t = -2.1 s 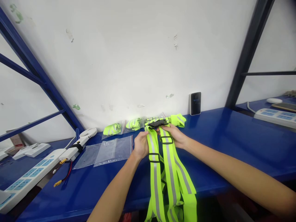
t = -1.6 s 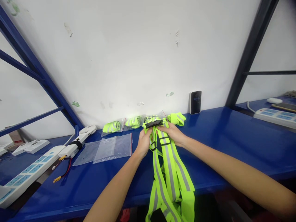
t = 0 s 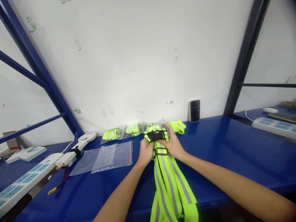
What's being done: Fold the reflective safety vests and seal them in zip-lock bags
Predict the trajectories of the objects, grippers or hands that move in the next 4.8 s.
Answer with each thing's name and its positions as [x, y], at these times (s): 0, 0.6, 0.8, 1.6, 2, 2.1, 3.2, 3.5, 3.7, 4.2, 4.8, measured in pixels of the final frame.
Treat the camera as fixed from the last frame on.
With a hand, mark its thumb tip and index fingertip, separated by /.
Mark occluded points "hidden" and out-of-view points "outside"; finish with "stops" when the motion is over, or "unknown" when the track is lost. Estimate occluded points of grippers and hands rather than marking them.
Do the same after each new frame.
left hand: [156, 139]/[157, 139] [157, 140]/[157, 136] [156, 140]/[157, 136] [157, 138]/[154, 134] [156, 137]/[153, 133] [155, 137]/[152, 133] [157, 138]/[153, 131] stops
right hand: [158, 139]/[162, 126] [160, 141]/[159, 135] [160, 138]/[158, 135] [158, 136]/[157, 126] [158, 137]/[157, 129] [159, 136]/[158, 130] [159, 137]/[159, 130] [159, 136]/[158, 129] [159, 135]/[157, 128] [159, 136]/[157, 131] [163, 129]/[158, 127]

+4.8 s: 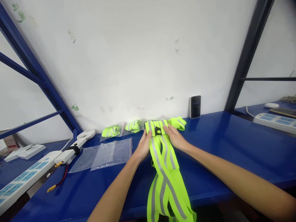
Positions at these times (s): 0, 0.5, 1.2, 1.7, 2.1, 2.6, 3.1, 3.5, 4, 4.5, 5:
left hand: [151, 131]/[152, 126] [155, 132]/[155, 127] [158, 139]/[153, 128] [160, 143]/[154, 134] [157, 141]/[154, 135] [153, 135]/[152, 132] [155, 136]/[151, 128] [157, 137]/[156, 130] [151, 130]/[150, 125] [150, 130]/[150, 125] [153, 132]/[150, 127]
right hand: [163, 125]/[157, 124] [160, 129]/[156, 125] [158, 137]/[155, 123] [159, 139]/[154, 125] [159, 137]/[156, 127] [160, 130]/[153, 129] [159, 132]/[157, 127] [161, 136]/[160, 121] [155, 140]/[154, 129] [156, 139]/[150, 132] [157, 136]/[154, 131]

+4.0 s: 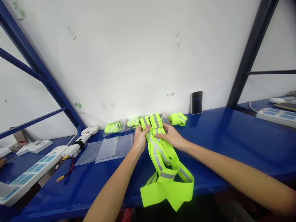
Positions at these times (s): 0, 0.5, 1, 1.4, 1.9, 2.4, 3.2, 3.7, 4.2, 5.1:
neon yellow reflective safety vest: [163, 157] [161, 157] [159, 156] [161, 155] [162, 150] [160, 143] [157, 134] [156, 135] [156, 131] [145, 127]
left hand: [151, 125]/[150, 120] [151, 125]/[151, 121] [154, 127]/[151, 123] [156, 132]/[156, 126] [155, 130]/[154, 122] [156, 132]/[152, 120] [146, 121]/[147, 118] [144, 121]/[149, 119] [142, 120]/[144, 118] [135, 119]/[132, 117]
right hand: [155, 135]/[155, 125] [156, 134]/[151, 127] [158, 131]/[154, 126] [161, 124]/[156, 127] [160, 125]/[160, 124] [159, 129]/[160, 119] [162, 128]/[163, 125] [161, 130]/[163, 127] [163, 125]/[160, 121] [157, 134]/[154, 123]

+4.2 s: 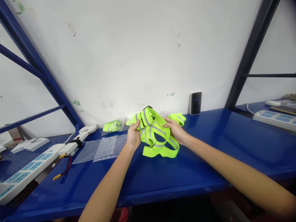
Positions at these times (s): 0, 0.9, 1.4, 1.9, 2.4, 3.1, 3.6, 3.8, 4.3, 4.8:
neon yellow reflective safety vest: [154, 131] [144, 126] [156, 130] [154, 132] [157, 135] [150, 131] [152, 135] [153, 136] [158, 137] [154, 131]
left hand: [140, 120]/[143, 118] [134, 118]/[131, 116] [148, 123]/[145, 117] [144, 122]/[147, 119] [149, 126]/[153, 126] [143, 120]/[143, 117] [151, 125]/[148, 118] [153, 127]/[150, 118] [153, 126]/[153, 121] [154, 130]/[144, 116]
right hand: [162, 125]/[159, 121] [156, 134]/[153, 122] [162, 124]/[160, 110] [165, 122]/[160, 123] [163, 120]/[162, 121] [155, 135]/[151, 134] [160, 126]/[155, 120] [159, 130]/[156, 122] [162, 131]/[158, 122] [159, 129]/[157, 118]

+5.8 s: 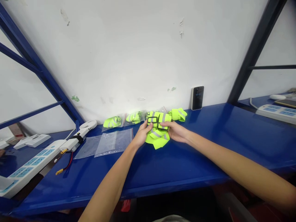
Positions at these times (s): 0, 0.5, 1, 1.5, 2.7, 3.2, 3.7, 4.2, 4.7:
neon yellow reflective safety vest: [158, 127] [163, 119] [164, 120] [168, 118] [166, 118] [164, 119] [160, 125] [156, 131] [161, 129]
left hand: [154, 123]/[157, 118] [161, 126]/[154, 115] [155, 128]/[156, 123] [160, 127]/[157, 125] [165, 130]/[162, 126] [164, 130]/[155, 130] [160, 126]/[151, 119] [152, 128]/[151, 119] [159, 130]/[157, 126]
right hand: [159, 125]/[156, 122] [164, 118]/[163, 114] [168, 112]/[167, 109] [172, 110]/[171, 108] [170, 112]/[168, 109] [166, 118]/[164, 106] [164, 128]/[156, 120] [161, 139]/[152, 128] [160, 127]/[158, 125]

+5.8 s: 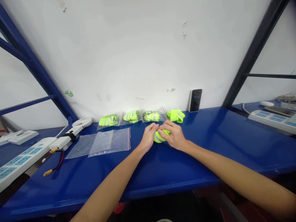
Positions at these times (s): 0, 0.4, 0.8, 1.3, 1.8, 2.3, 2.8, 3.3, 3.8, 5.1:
neon yellow reflective safety vest: [160, 135] [159, 135] [157, 135] [155, 139] [159, 127] [158, 127] [164, 123] [163, 123] [160, 130] [161, 129]
clear zip-lock bag: [110, 142] [110, 142] [110, 142] [110, 142] [110, 142] [119, 136] [139, 133] [139, 135] [138, 135] [138, 138]
right hand: [159, 130]/[157, 131] [154, 135]/[156, 124] [156, 147]/[151, 119] [157, 143]/[149, 134] [157, 128]/[158, 121] [156, 125]/[159, 121] [165, 116]/[163, 113] [164, 116]/[161, 115] [159, 124]/[159, 116] [157, 127]/[160, 114]

